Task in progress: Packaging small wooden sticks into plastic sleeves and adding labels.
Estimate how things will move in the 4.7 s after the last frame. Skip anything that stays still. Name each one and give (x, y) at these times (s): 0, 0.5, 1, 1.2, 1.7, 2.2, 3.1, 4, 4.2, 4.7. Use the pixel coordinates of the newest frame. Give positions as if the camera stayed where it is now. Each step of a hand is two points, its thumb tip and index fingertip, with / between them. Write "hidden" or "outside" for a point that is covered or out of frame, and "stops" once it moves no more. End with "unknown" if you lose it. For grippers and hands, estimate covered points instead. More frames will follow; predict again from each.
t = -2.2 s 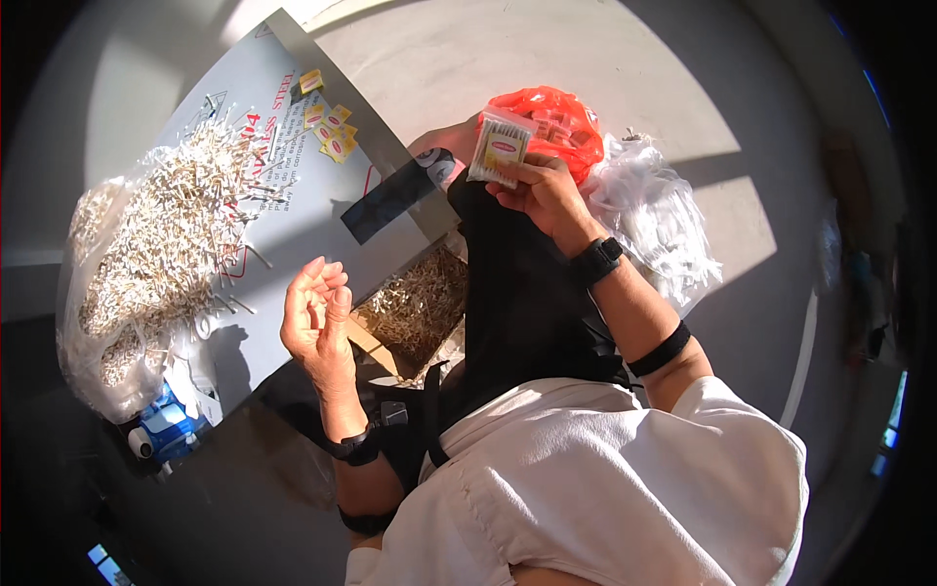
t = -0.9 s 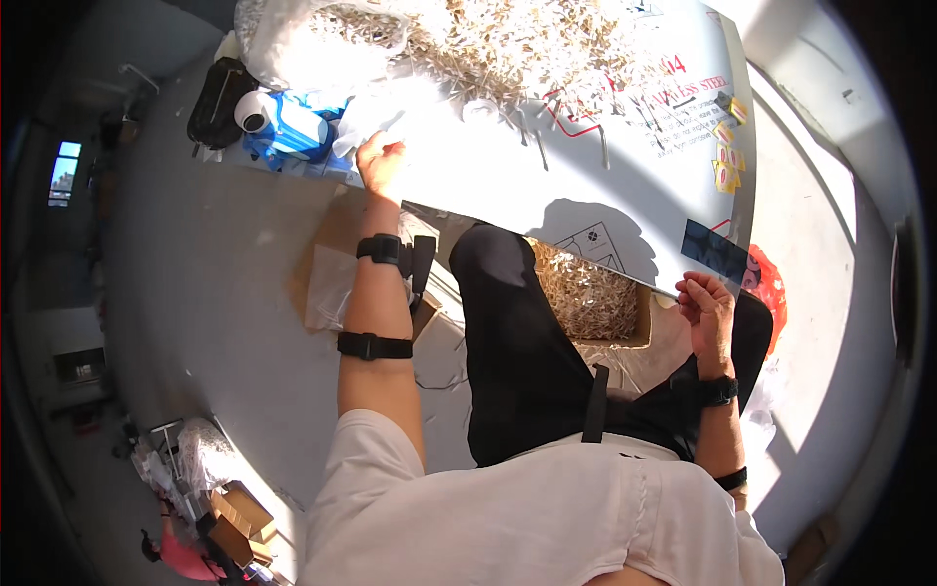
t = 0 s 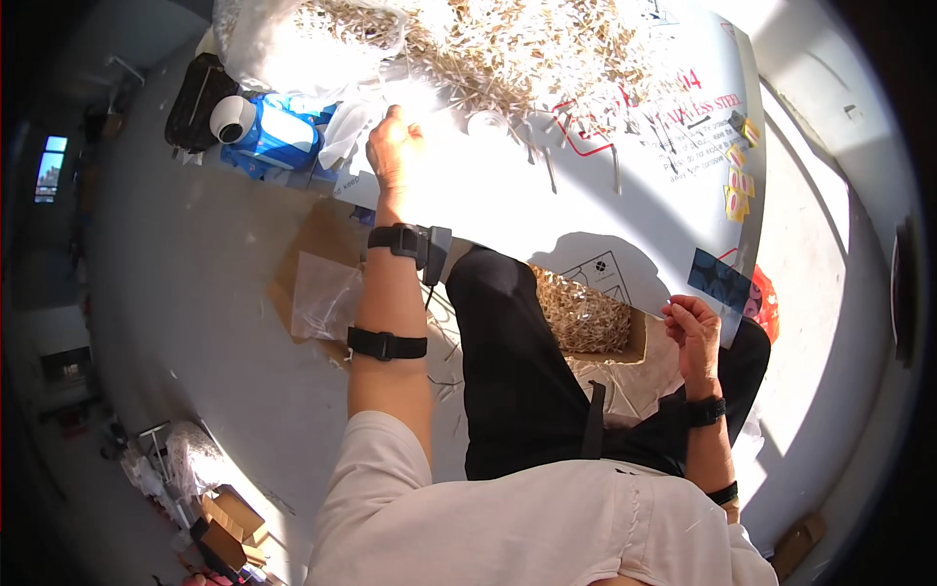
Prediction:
clear plastic sleeve: hidden (375, 131) (647, 310) (686, 325) (717, 373) (739, 347) (787, 322) (782, 314) (771, 309) (761, 305)
left hand: (419, 126)/(412, 122) (397, 151)/(397, 147) (592, 294)/(607, 285) (630, 329)/(640, 321) (669, 325)/(662, 328) (680, 332)/(675, 333) (740, 293)/(744, 293) (744, 275)/(745, 274) (735, 270)/(733, 267) (727, 267)/(725, 257)
right hand: (675, 305)/(671, 300) (673, 302)/(668, 297) (664, 281)/(622, 283) (651, 302)/(653, 290) (700, 326)/(700, 316) (703, 336)/(696, 335) (742, 329)/(731, 330) (740, 307)/(735, 308) (724, 301)/(719, 305) (707, 304)/(705, 316)

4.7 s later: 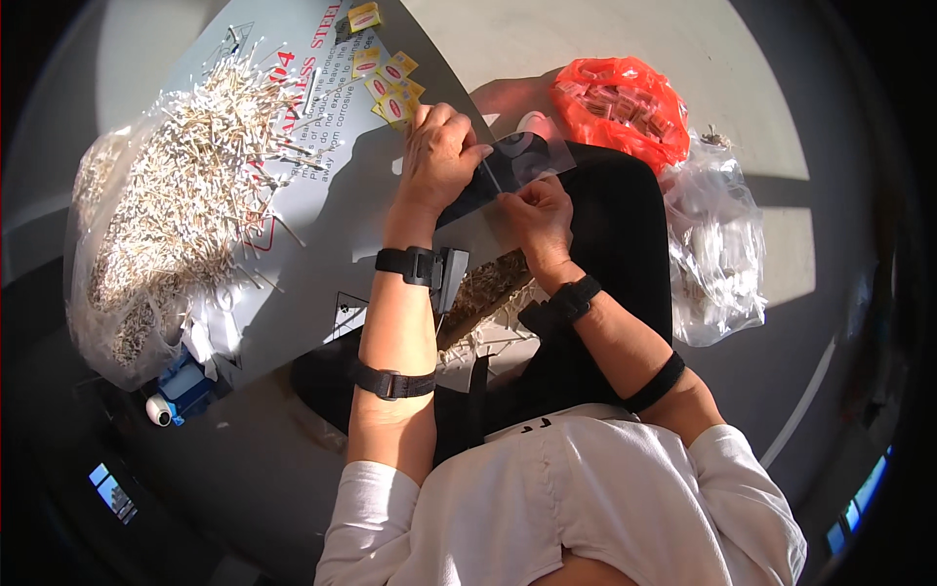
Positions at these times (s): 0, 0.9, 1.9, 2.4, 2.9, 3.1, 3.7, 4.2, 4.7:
left hand: (478, 146)/(462, 144) (258, 222)/(254, 221) (320, 226)/(310, 226) (308, 193)/(305, 186) (338, 254)/(324, 255) (343, 252)/(330, 253) (342, 225)/(334, 217) (283, 277)/(278, 288) (312, 234)/(312, 237)
right hand: (500, 198)/(514, 207) (413, 261)/(419, 257) (401, 221)/(391, 213) (406, 248)/(393, 229) (378, 210)/(365, 200) (383, 209)/(376, 207) (393, 234)/(387, 228) (375, 245)/(372, 236) (409, 252)/(403, 240)

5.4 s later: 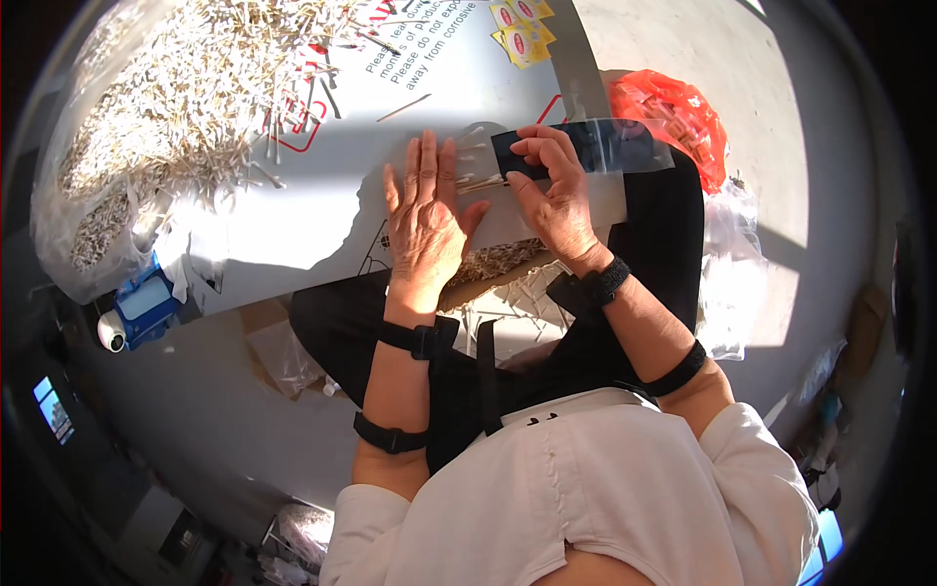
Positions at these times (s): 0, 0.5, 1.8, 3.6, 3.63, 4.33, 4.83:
bunch of wooden cotton swabs: (477, 170) (471, 150) (478, 154) (479, 161) stops
small bunch of wooden cotton swabs: hidden hidden hidden (351, 65) (351, 64) (440, 111) (446, 112)
left hand: (478, 197)/(446, 137) (445, 139)/(413, 104) (439, 174)/(437, 169) (343, 76)/(348, 66) (341, 75)/(345, 65) (372, 55)/(384, 36) (418, 94)/(410, 85)
right hand: (515, 175)/(516, 150) (513, 123)/(507, 93) (555, 130)/(544, 130) (524, 156)/(528, 154) stops

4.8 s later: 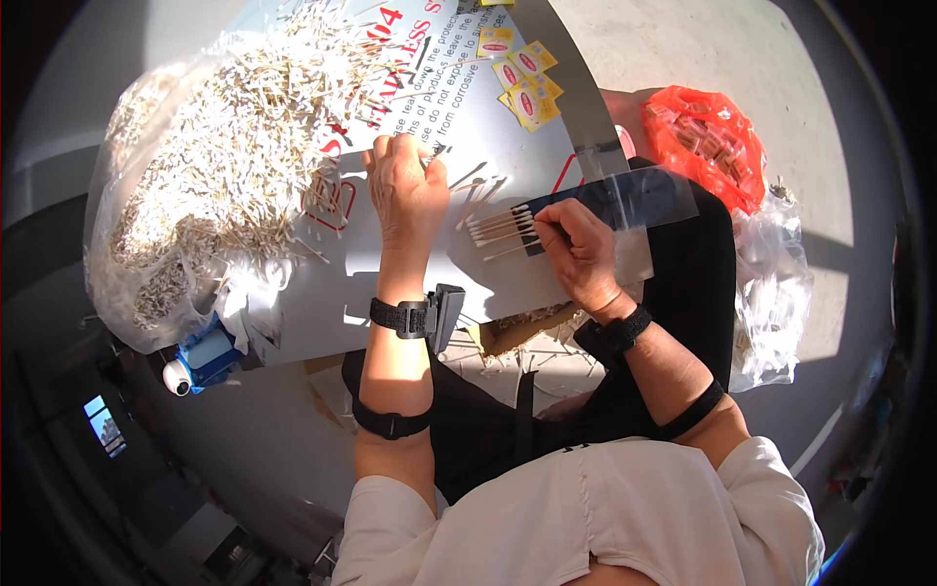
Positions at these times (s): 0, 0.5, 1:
left hand: (437, 165)/(427, 158) (423, 132)/(422, 122) (410, 71)/(397, 55)

